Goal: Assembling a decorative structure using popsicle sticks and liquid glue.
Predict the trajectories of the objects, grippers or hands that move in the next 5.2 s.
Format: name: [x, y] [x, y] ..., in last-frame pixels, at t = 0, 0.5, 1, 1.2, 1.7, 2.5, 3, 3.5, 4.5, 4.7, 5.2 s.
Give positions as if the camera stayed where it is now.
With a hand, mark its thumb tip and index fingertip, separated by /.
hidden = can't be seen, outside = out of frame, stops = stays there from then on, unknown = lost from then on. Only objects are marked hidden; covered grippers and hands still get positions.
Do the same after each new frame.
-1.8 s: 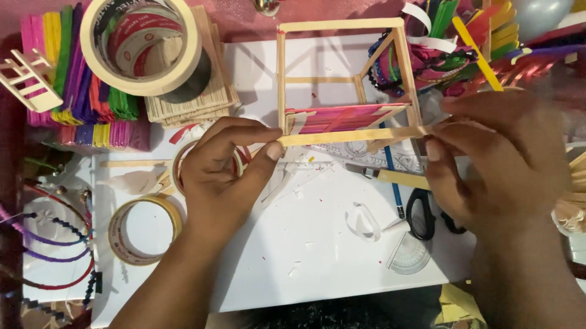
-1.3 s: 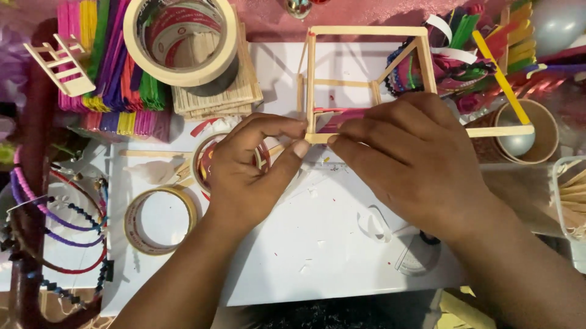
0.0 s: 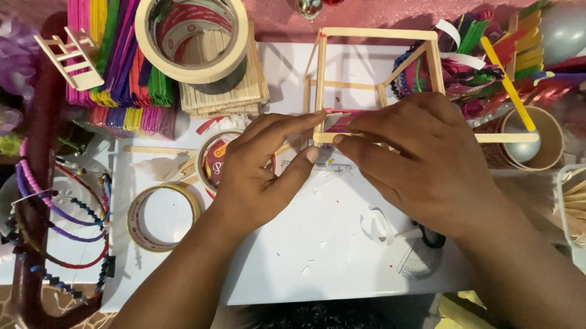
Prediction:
long plain wooden stick strip: [427, 138] [421, 139] [425, 140] [426, 140] [427, 140] [427, 140] [427, 140] [427, 140] [414, 136] [409, 132] [408, 141]
small white glue bottle: [158, 168] [158, 168] [158, 168] [160, 168] [265, 214] [395, 185] [534, 139] [490, 58] [385, 94] [372, 95] [364, 101]
left hand: [311, 150]/[319, 118] [79, 232]/[54, 236] [171, 184]/[124, 148] [164, 179]/[147, 174] [275, 232]/[277, 212] [406, 216]/[384, 185] [358, 237]/[349, 240] [310, 171]/[278, 125] [360, 188]/[358, 200] [359, 182]/[361, 186] [383, 203]/[392, 216]
right hand: [346, 142]/[348, 145] [351, 151]/[347, 135] [371, 149]/[367, 126] [379, 150]/[377, 129] [426, 208]/[422, 196] [397, 217]/[399, 173] [523, 176]/[492, 142] [494, 81]/[485, 60] [411, 99]/[374, 91] [390, 96]/[361, 81] [381, 99]/[354, 88]

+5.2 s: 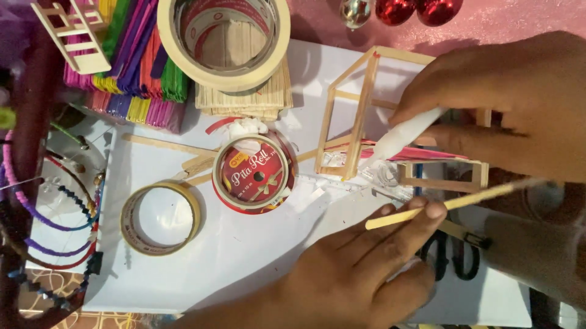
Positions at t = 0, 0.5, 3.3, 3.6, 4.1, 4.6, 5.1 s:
long plain wooden stick strip: [460, 202] [466, 211] [462, 219] [462, 220] [468, 221] outside outside
small white glue bottle: [405, 134] [398, 142] hidden hidden hidden [475, 201] [372, 240]
left hand: [417, 260]/[420, 271] [411, 268]/[408, 280] [416, 266]/[412, 278] [414, 267]/[403, 287] [411, 271]/[408, 286] outside/[456, 309] outside

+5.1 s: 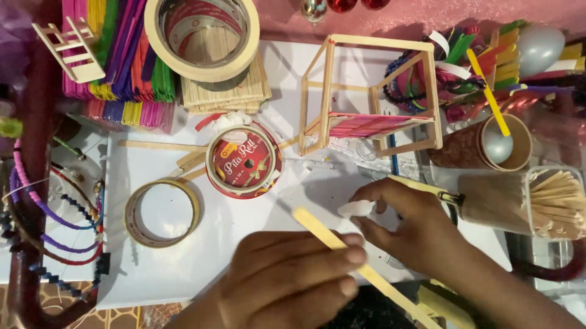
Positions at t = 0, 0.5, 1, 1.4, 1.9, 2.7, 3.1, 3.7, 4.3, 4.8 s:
long plain wooden stick strip: [371, 274] [362, 253] [424, 234] [438, 152] [444, 135] [421, 133] [417, 128] [412, 126] [410, 121] [410, 115]
small white glue bottle: [359, 209] [345, 209] [337, 205] [331, 203] stops
left hand: [352, 294]/[351, 285] [306, 255]/[318, 242] [410, 255]/[409, 246] [323, 191]/[331, 186] [292, 123]/[332, 105] [306, 131]/[326, 109] [307, 128]/[324, 108] [308, 132]/[326, 107] [311, 133]/[328, 104] [311, 125]/[323, 127]
right hand: [358, 223]/[355, 205] [347, 222]/[345, 203] [431, 247]/[403, 185] [419, 167]/[400, 139] [403, 156]/[373, 130] [383, 155]/[345, 138] [376, 152]/[341, 137] [361, 159]/[336, 138] [354, 131]/[339, 133] [349, 133]/[337, 132]

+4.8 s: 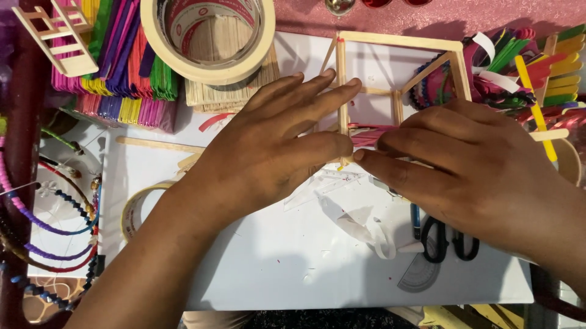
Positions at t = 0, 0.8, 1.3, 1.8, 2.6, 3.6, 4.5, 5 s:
popsicle stick frame with pink panel: [399, 109] [397, 109] [398, 109] [400, 109] [399, 111] [399, 93] stops
left hand: [335, 144]/[348, 147] [348, 156]/[369, 118] [345, 151]/[351, 151] [344, 144]/[345, 153] [356, 150]/[352, 157] [352, 150]/[357, 133] [339, 139]/[345, 145] [342, 139]/[339, 145]
right hand: [379, 157]/[365, 155] [380, 164]/[372, 161] [373, 161]/[373, 160] [375, 159]/[366, 159] [374, 161]/[365, 160] [390, 167]/[367, 155] [375, 169]/[363, 160] [379, 165]/[366, 161]

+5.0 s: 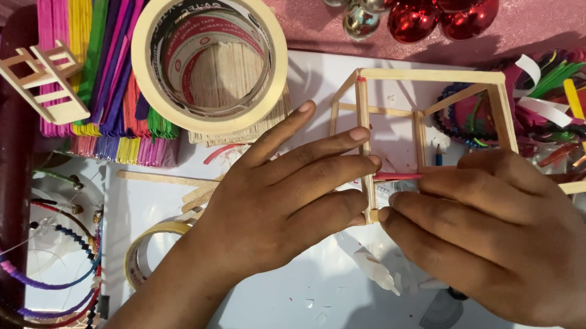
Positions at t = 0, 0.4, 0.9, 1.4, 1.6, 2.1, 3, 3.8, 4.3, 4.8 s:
long plain wooden stick strip: [499, 199] [505, 203] [507, 200] [504, 213] [504, 213] [504, 211] [517, 238] [516, 225] [567, 241] outside
popsicle stick frame with pink panel: [430, 148] [434, 151] [437, 154] [435, 155] [435, 154] [433, 156] [448, 181] [449, 173] [461, 209] outside
left hand: [363, 204]/[359, 203] [366, 205]/[367, 202] [372, 205]/[358, 206] [367, 203]/[362, 206] [365, 198]/[362, 207] [369, 194]/[379, 204] [366, 218]/[378, 225] [372, 212]/[374, 216] [417, 231]/[418, 233] [427, 316]/[431, 293]
right hand: [404, 222]/[389, 214] [401, 229]/[392, 218] [404, 234]/[392, 216] [398, 234]/[388, 221] [398, 231]/[386, 218] [411, 236]/[393, 220] [460, 264]/[433, 250] [516, 225]/[522, 220] [480, 206]/[474, 201] [530, 234]/[509, 224]

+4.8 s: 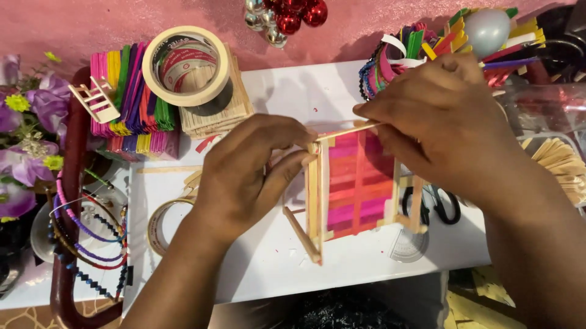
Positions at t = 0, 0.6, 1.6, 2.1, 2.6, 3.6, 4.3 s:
long plain wooden stick strip: [403, 119] [398, 150] hidden hidden hidden [394, 124] [389, 115]
small white glue bottle: [327, 201] [327, 201] [327, 201] [352, 223] [356, 214] [368, 240] [436, 190]
popsicle stick frame with pink panel: [355, 181] [350, 194] [348, 166] [347, 170] [346, 173] [347, 173] [341, 160]
left hand: [307, 155]/[306, 142] [304, 175]/[301, 154] [287, 145]/[275, 139] unknown
right hand: [379, 117]/[364, 113] [350, 171]/[335, 156] [406, 253]/[419, 254] [404, 222]/[344, 221] [402, 221]/[348, 218] [368, 246]/[358, 229] [423, 202]/[413, 181]

